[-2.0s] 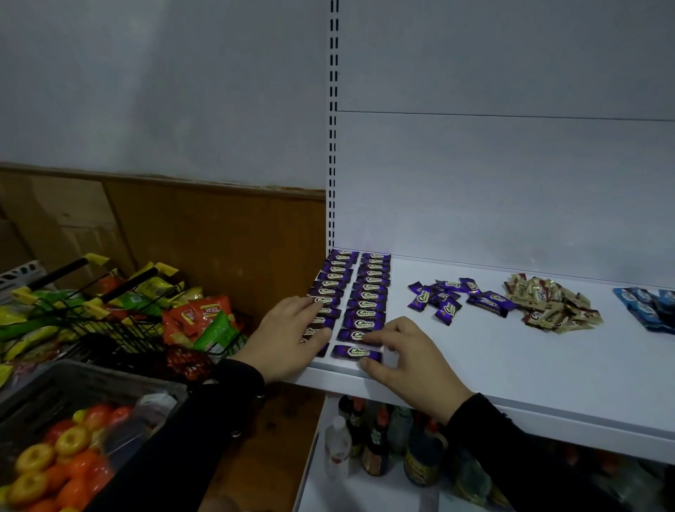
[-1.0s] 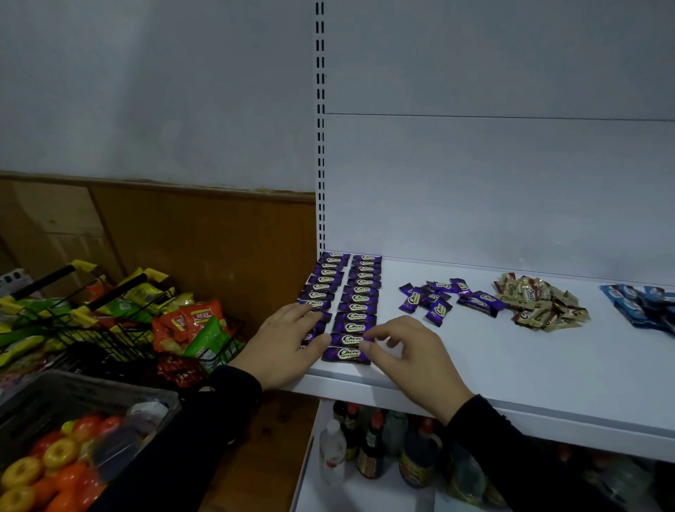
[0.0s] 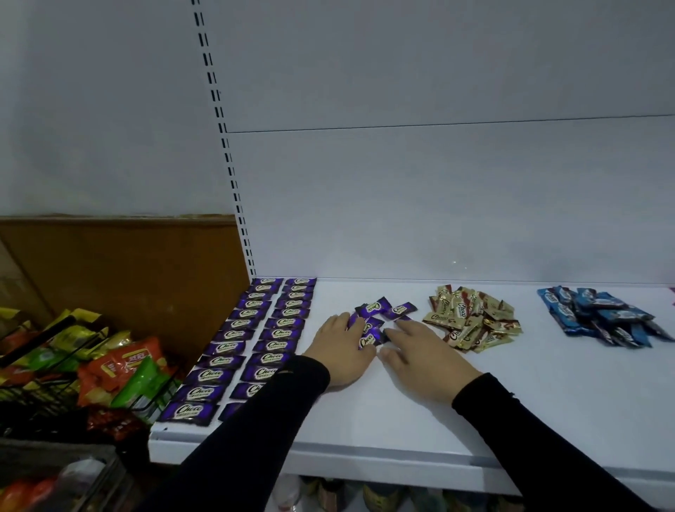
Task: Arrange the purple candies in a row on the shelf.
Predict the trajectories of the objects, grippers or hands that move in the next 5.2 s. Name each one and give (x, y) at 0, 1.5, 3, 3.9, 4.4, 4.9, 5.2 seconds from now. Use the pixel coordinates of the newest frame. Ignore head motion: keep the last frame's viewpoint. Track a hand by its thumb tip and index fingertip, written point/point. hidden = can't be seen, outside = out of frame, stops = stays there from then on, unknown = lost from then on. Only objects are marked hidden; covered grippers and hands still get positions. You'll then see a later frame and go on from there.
bunch of purple candies: (372, 323) (380, 362) (349, 342) (360, 345) (325, 335) (332, 341) (337, 348)
left hand: (369, 341)/(360, 321) (373, 386)/(362, 358) (348, 328)/(345, 331) (349, 319)/(355, 323) (328, 314)/(322, 319) (335, 321)/(327, 326) (339, 327)/(332, 331)
right hand: (386, 344)/(392, 356) (387, 373)/(399, 366) (378, 332)/(370, 325) (370, 345)/(370, 344) (352, 328)/(362, 319) (383, 388)/(370, 376) (377, 363)/(417, 370)

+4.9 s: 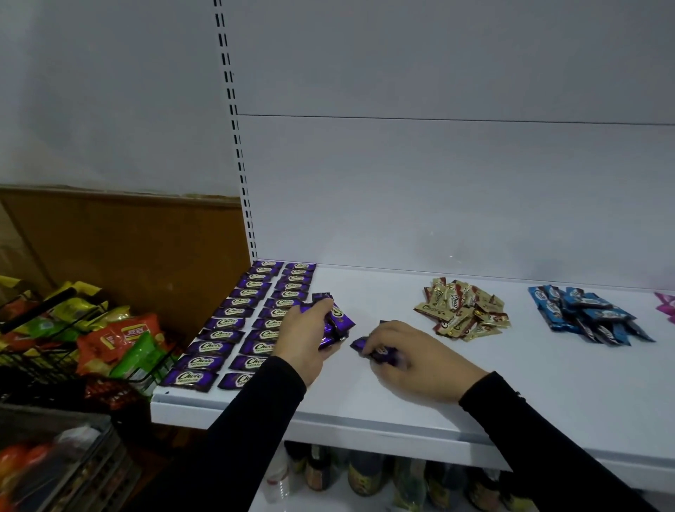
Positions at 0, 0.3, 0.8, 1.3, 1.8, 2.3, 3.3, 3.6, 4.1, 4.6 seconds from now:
bunch of purple candies: (329, 320) (333, 325) (325, 328) (343, 327) (320, 310) (289, 298) (247, 270) (239, 269) (245, 271) (271, 282)
purple Choco candy: hidden hidden hidden hidden (348, 306) (345, 306) (330, 278) (327, 270) (327, 267) (328, 264)
left hand: (333, 303)/(325, 307) (337, 308)/(329, 312) (330, 308)/(319, 309) (338, 312)/(335, 309) (333, 297)/(325, 294) (301, 277)/(280, 277) (256, 253)/(251, 252) (246, 252)/(240, 250) (253, 253)/(248, 251) (288, 255)/(287, 261)
right hand: (375, 367)/(363, 355) (370, 343)/(407, 352) (356, 360)/(367, 340) (358, 322)/(348, 324) (344, 294)/(336, 306) (355, 303)/(349, 299) (345, 281)/(349, 284) (342, 273)/(345, 279) (339, 271)/(339, 278) (284, 276)/(286, 265)

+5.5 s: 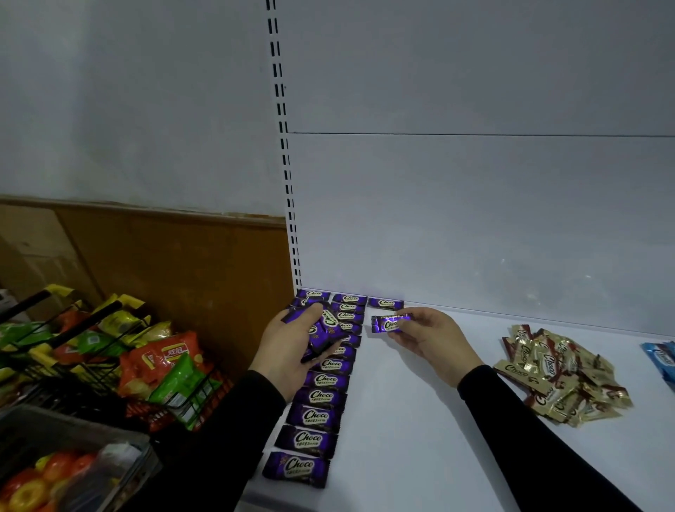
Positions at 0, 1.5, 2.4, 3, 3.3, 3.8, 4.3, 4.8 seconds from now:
bunch of purple candies: (320, 329) (306, 325) (327, 337) (319, 337) (314, 336) (306, 336) (327, 349) (338, 357)
purple Choco candy: hidden hidden (380, 322) (390, 336) (384, 332) (382, 322) stops
purple Choco candy: hidden hidden hidden hidden hidden hidden (329, 346) (385, 337)
left hand: (326, 306)/(316, 306) (311, 302)/(302, 302) (343, 313)/(336, 313) (334, 312)/(328, 313) (328, 311)/(322, 312) (319, 311)/(313, 313) (340, 325)/(328, 320) (353, 338)/(347, 330)
right hand: (398, 323)/(394, 318) (389, 316)/(392, 323) (379, 324)/(384, 308) (402, 334)/(403, 335) (398, 337)/(393, 343) (393, 327)/(389, 333) (371, 313)/(369, 315) (394, 329)/(389, 325)

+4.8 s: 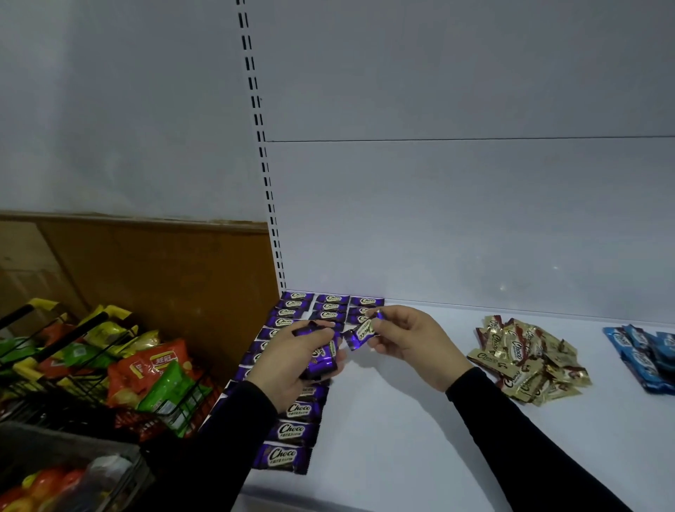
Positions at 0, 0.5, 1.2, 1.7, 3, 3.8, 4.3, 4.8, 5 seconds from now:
bunch of purple candies: (320, 353) (308, 349) (307, 349) (307, 349) (296, 349) (294, 351) (318, 362) (316, 370) (301, 363)
purple Choco candy: (363, 331) (367, 340) (370, 351) (372, 354) (367, 344) (360, 330) stops
purple Choco candy: hidden hidden hidden hidden hidden hidden (336, 357) (361, 356) (372, 367)
left hand: (333, 334)/(328, 327) (322, 330)/(308, 320) (320, 330)/(309, 320) (320, 330)/(308, 320) (310, 329)/(302, 321) (306, 334)/(299, 325) (336, 350)/(336, 341) (336, 358)/(336, 347) (321, 352)/(316, 336)
right hand: (371, 324)/(367, 320) (381, 341)/(378, 335) (373, 358)/(370, 347) (361, 362)/(363, 350) (379, 347)/(383, 352) (373, 337)/(387, 343) (341, 335)/(338, 331) (373, 353)/(366, 340) (385, 375)/(381, 374)

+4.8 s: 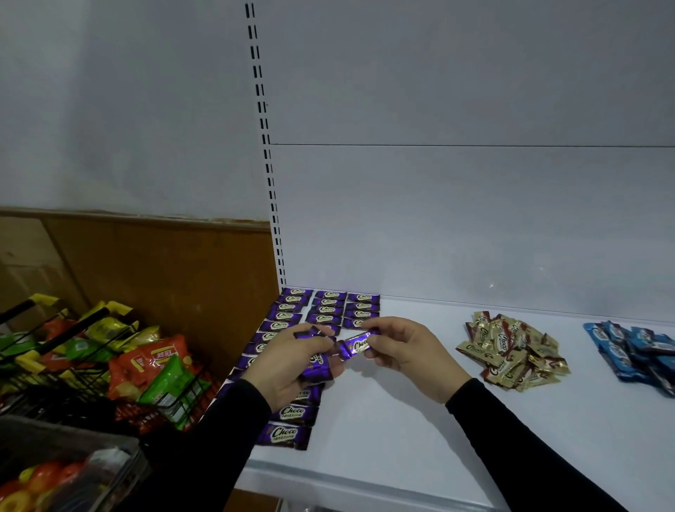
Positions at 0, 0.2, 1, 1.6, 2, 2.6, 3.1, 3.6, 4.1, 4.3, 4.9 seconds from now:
bunch of purple candies: (315, 357) (301, 350) (291, 354) (280, 357) (287, 360) (308, 362) (288, 365) (288, 363) (280, 364) (279, 364) (294, 373)
purple Choco candy: (358, 344) (367, 355) (361, 352) (356, 333) stops
purple Choco candy: hidden hidden hidden hidden hidden (336, 343) (360, 362) (359, 366) (354, 349) (355, 347) hidden
left hand: (334, 346)/(334, 336) (321, 340)/(315, 326) (310, 342)/(310, 332) (296, 342)/(297, 334) (304, 349)/(305, 340) (323, 340)/(326, 339) (299, 351)/(295, 342) (297, 350)/(297, 336) (291, 351)/(291, 338) (291, 353)/(291, 339) (314, 353)/(312, 338)
right hand: (369, 341)/(362, 329) (379, 362)/(376, 360) (376, 354)/(379, 361) (371, 337)/(382, 348) (362, 331)/(361, 332) (337, 349)/(334, 343) (373, 366)/(374, 377) (364, 367)/(360, 367) (363, 349)/(360, 356) (362, 347)/(361, 356) (327, 355)/(326, 345)

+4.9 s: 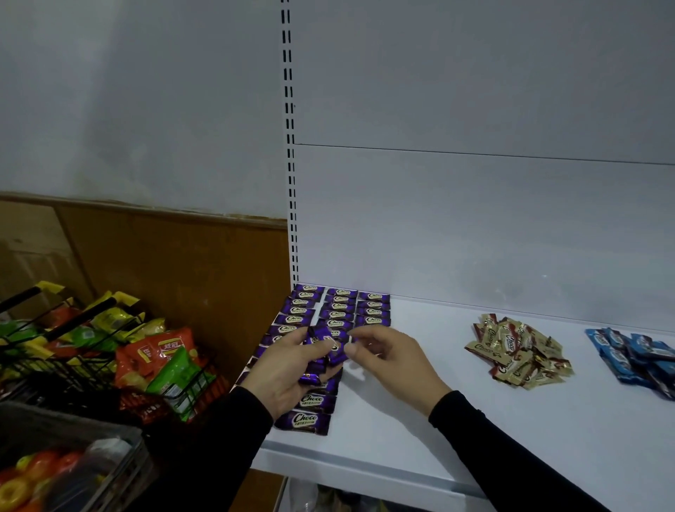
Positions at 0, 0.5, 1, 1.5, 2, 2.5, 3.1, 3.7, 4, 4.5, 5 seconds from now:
bunch of purple candies: (314, 363) (327, 373) (302, 366) (298, 367) (292, 369) (300, 365) (310, 385) (307, 368) (304, 363) (301, 363) (318, 382)
purple Choco candy: (337, 349) (355, 356) (376, 370) (377, 379) (367, 356) (367, 352) (367, 353) (368, 354) (368, 354) (368, 354) hidden
purple Choco candy: hidden hidden hidden hidden hidden (305, 350) (351, 368) (370, 377) (369, 379) (366, 367) hidden
purple Choco candy: hidden hidden hidden hidden hidden hidden hidden hidden (309, 348) (306, 352) (341, 368)
left hand: (334, 344)/(331, 331) (343, 353)/(349, 346) (311, 345)/(315, 345) (307, 357)/(308, 344) (303, 358)/(305, 345) (308, 359)/(310, 338) (336, 360)/(341, 353) (310, 369)/(325, 350) (313, 360)/(313, 338) (310, 361)/(310, 343) (336, 363)/(340, 350)
right hand: (347, 346)/(346, 337) (360, 352)/(358, 335) (384, 373)/(373, 369) (395, 369)/(376, 361) (380, 360)/(384, 373) (380, 354)/(390, 371) (359, 355)/(354, 347) (382, 370)/(379, 372) (374, 378)/(372, 377) (372, 367)/(367, 369) (355, 353)/(354, 346)

